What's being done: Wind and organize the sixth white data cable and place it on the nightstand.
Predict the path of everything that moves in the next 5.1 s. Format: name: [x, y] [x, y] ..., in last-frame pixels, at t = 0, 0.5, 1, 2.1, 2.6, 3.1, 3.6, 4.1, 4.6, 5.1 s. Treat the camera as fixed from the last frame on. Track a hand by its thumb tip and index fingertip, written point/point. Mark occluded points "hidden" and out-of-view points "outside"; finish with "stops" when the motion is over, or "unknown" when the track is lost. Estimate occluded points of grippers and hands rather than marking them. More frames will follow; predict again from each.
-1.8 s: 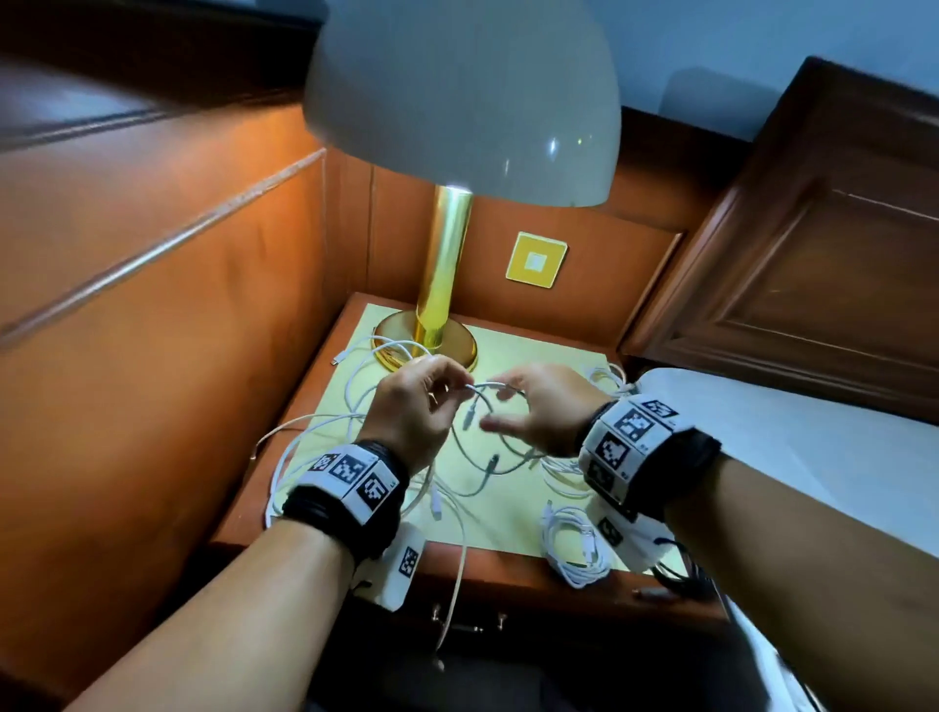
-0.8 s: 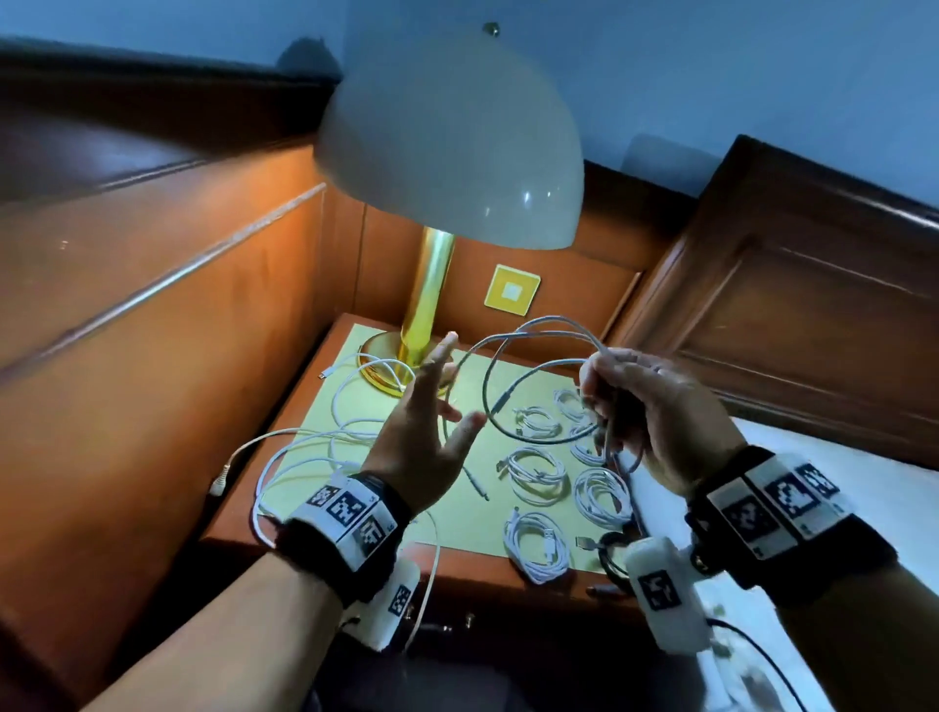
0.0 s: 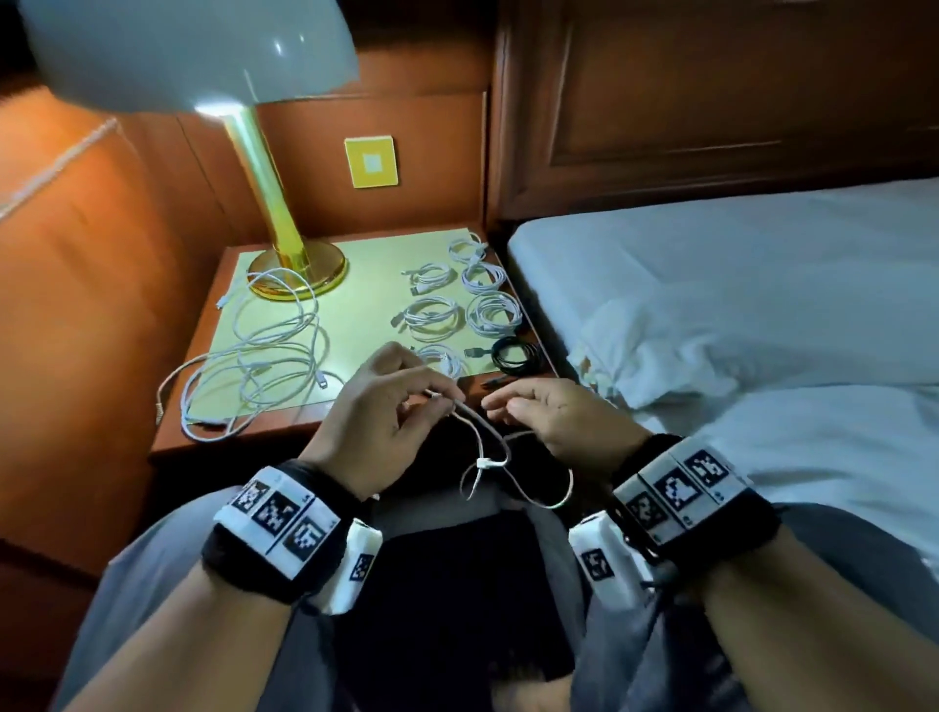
white data cable: [491, 448] [477, 343] [481, 403] [453, 397] [460, 389] [471, 349] [502, 370] [474, 412] [519, 325] [485, 382]
left hand: [445, 400]/[457, 395] [431, 362]/[428, 361] [455, 405]/[477, 396] [446, 360]/[451, 372] [441, 351]/[450, 357] [432, 349]/[437, 346] [442, 407]/[469, 399] [455, 367]/[453, 355] [424, 368]/[442, 351] [466, 382]/[462, 376]
right hand: [504, 400]/[480, 406] [618, 303]/[603, 291] [489, 379]/[477, 380] [469, 386]/[486, 386] [482, 368]/[470, 381] [538, 301]/[533, 321] [520, 327]/[509, 344] [477, 362]/[472, 392] [571, 287]/[557, 301] [491, 361]/[484, 374]

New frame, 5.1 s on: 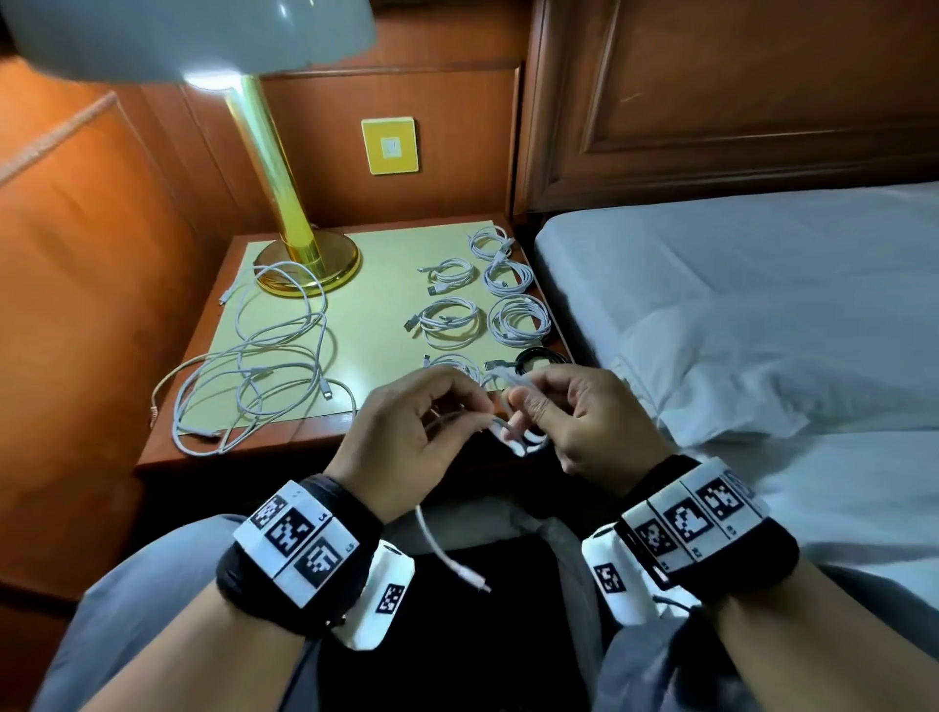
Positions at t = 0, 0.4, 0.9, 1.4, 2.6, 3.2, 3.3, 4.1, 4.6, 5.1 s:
white data cable: [511, 415] [501, 441] [505, 431] [490, 418] [492, 399] [503, 393] [500, 391] [491, 398] [488, 383] [438, 449]
left hand: [488, 415]/[483, 408] [457, 392]/[464, 385] [465, 375]/[476, 377] [472, 420]/[479, 368] [475, 397]/[475, 395] [469, 398]/[473, 394] [467, 393]/[476, 385] [488, 419]/[492, 382] [480, 402]/[462, 365] [390, 470]/[405, 432]
right hand: [518, 390]/[509, 404] [503, 373]/[500, 427] [526, 364]/[552, 409] [509, 374]/[511, 404] [527, 361]/[541, 368] [534, 356]/[528, 389] [539, 353]/[528, 389] [522, 360]/[518, 384] [532, 350]/[513, 385] [461, 437]/[451, 448]

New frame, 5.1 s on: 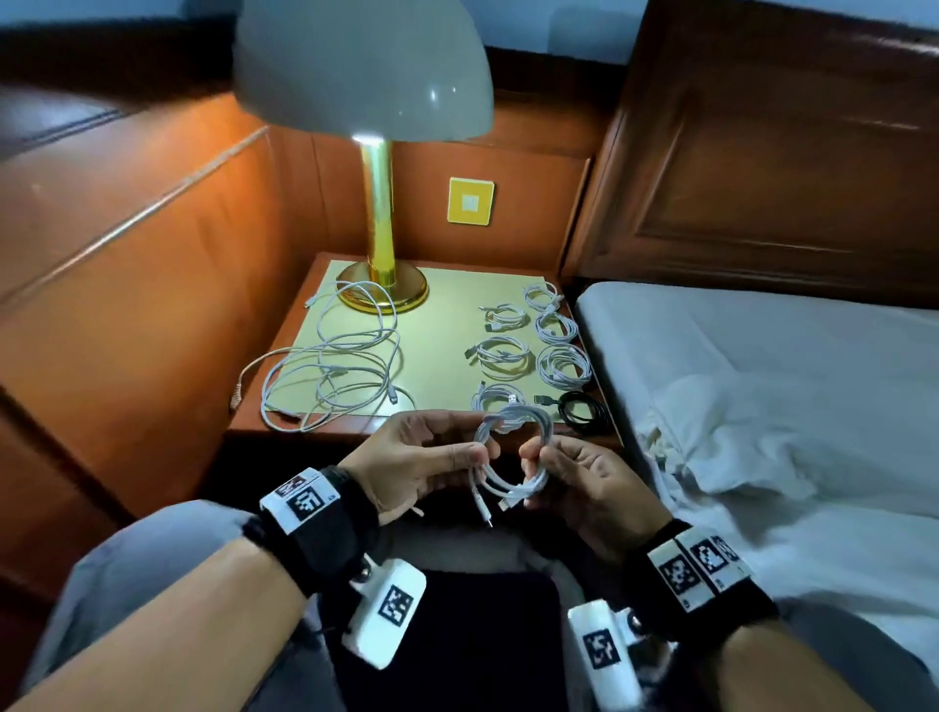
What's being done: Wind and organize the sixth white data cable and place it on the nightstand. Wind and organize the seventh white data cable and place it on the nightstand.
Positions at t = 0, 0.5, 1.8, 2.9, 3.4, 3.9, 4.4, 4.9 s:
white data cable: [512, 451] [468, 420] [485, 278] [484, 290] stops
off-white data cable: [330, 374] [330, 374] [330, 374] [330, 374] [330, 374] [330, 374] [362, 378] [373, 374]
left hand: [479, 458]/[494, 430] [410, 419]/[423, 416] [405, 299]/[410, 301] [366, 387]/[371, 391] [337, 412]/[334, 415] [345, 409]/[349, 407] [336, 319]/[346, 332] [319, 327]/[336, 333]
right hand: [537, 442]/[522, 453] [504, 414]/[504, 411] [506, 279]/[504, 281] [421, 356]/[438, 362] [376, 374]/[396, 370] [400, 402]/[408, 395] [420, 394]/[422, 393] [435, 359]/[439, 366]

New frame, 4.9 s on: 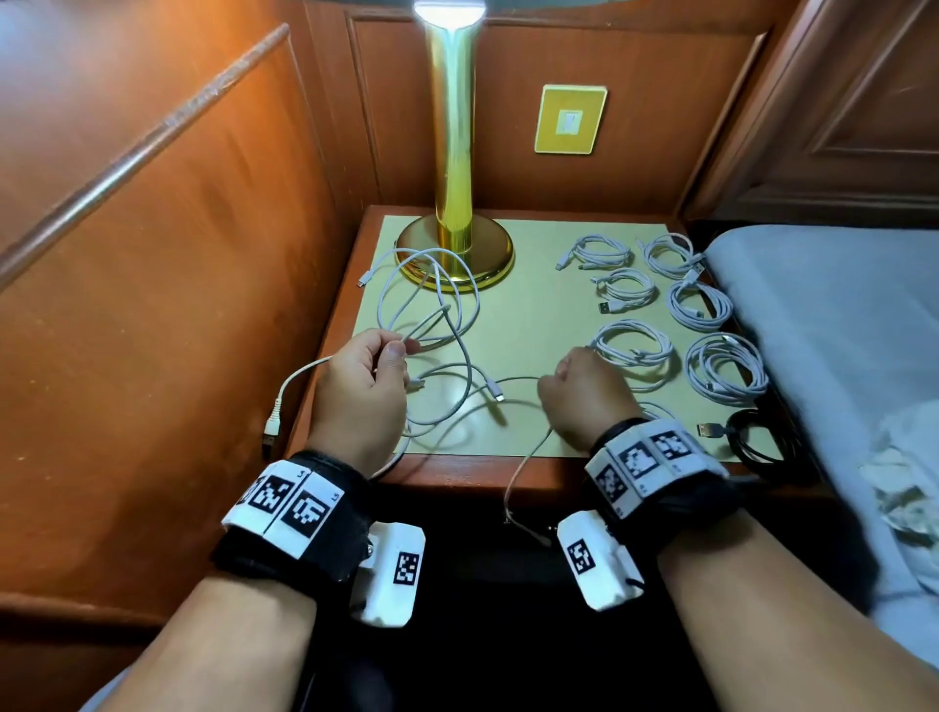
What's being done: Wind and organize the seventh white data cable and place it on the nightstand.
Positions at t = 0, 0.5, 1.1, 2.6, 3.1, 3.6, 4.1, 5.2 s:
off-white data cable: [462, 393] [446, 409] [475, 371] [468, 368] [459, 390] [492, 421] [733, 692] [827, 503]
long white data cable: [425, 329] [427, 333] [432, 359] stops
left hand: [390, 341]/[414, 347] [399, 348]/[426, 355] [492, 421]/[488, 439] [406, 365]/[415, 393] [395, 330]/[417, 338] [417, 445]/[459, 459] outside/[799, 681] [782, 493]/[839, 499]
right hand: [552, 375]/[559, 385] [513, 382]/[514, 379] [526, 348]/[530, 336] [691, 249]/[677, 285] [557, 341]/[535, 372] [654, 398]/[630, 401] outside [925, 445]/[881, 444]

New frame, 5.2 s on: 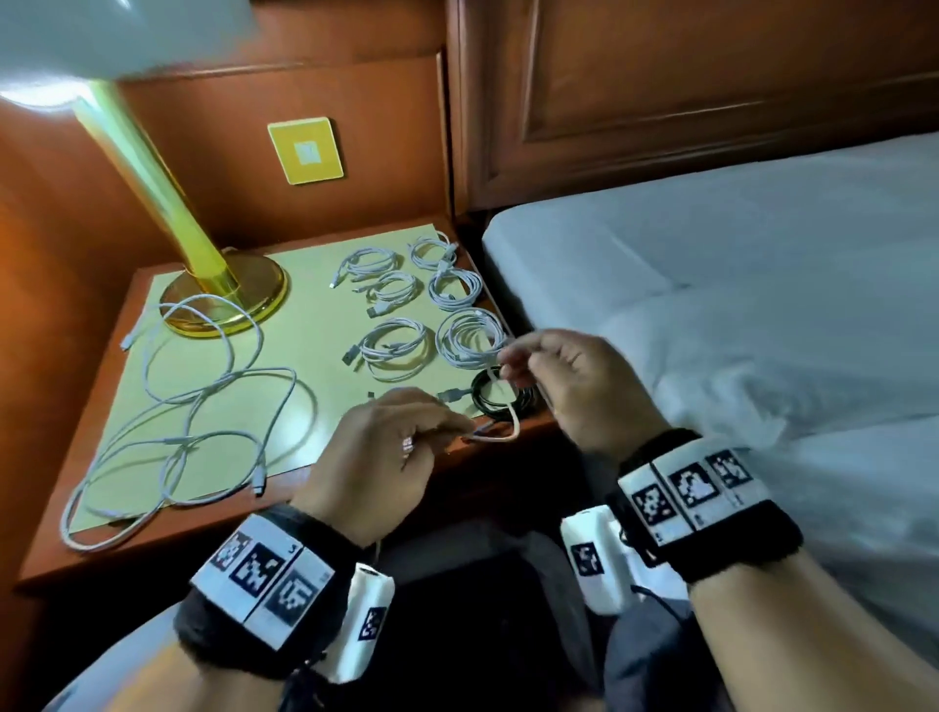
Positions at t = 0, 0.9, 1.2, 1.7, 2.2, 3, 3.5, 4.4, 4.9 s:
off-white data cable: [496, 429] [429, 449] [437, 450] [436, 453] [417, 431] [475, 379] [485, 395] [469, 404] [502, 404]
left hand: [440, 434]/[473, 425] [393, 397]/[408, 393] [405, 402]/[430, 404] [403, 404]/[425, 401] [377, 384]/[389, 387] [358, 386]/[374, 377] [417, 451]/[429, 452] [382, 399]/[398, 377] [448, 462]/[462, 456]
right hand: [532, 363]/[500, 372] [458, 448]/[431, 419] [452, 430]/[453, 423] [457, 428]/[456, 430] [458, 403]/[452, 424] [533, 332]/[532, 350] [529, 332]/[518, 354] [517, 325]/[539, 377] [529, 334]/[511, 381]

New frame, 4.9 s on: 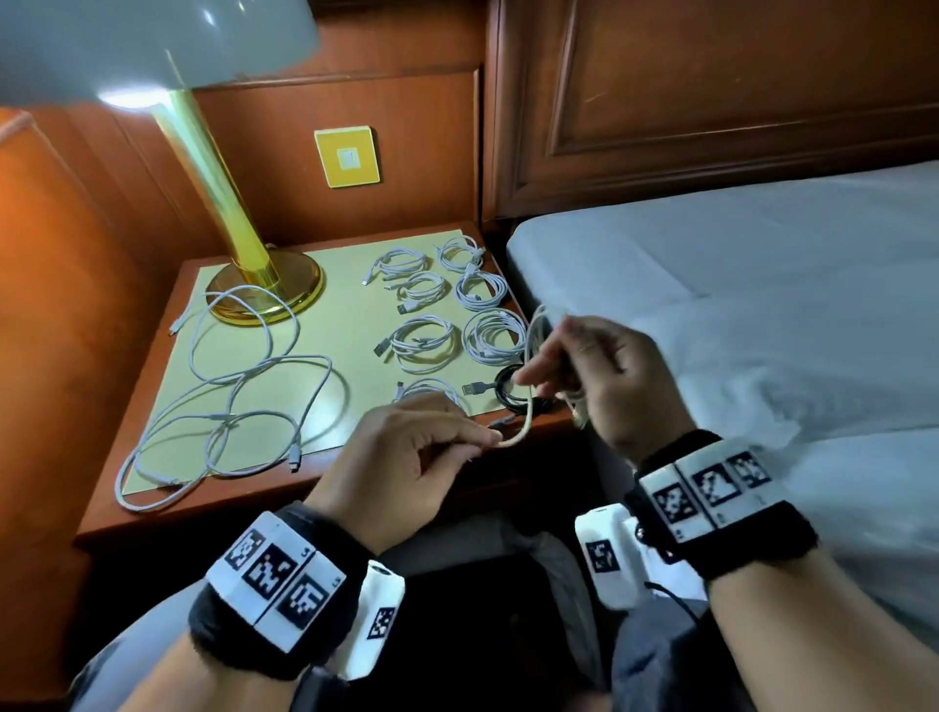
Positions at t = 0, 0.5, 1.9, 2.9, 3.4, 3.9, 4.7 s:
off-white data cable: [531, 389] [487, 425] [479, 381] [507, 366] [497, 367] [485, 365] [470, 355]
left hand: [479, 440]/[493, 435] [424, 382]/[437, 367] [479, 404]/[486, 393] [489, 414]/[489, 409] [469, 391]/[465, 407] [469, 396]/[460, 378] [465, 403]/[456, 364]
right hand: [559, 326]/[540, 368] [511, 335]/[541, 396] [516, 336]/[523, 395] [563, 315]/[551, 368] [541, 319]/[528, 371] [521, 344]/[503, 368] [495, 376]/[498, 383]

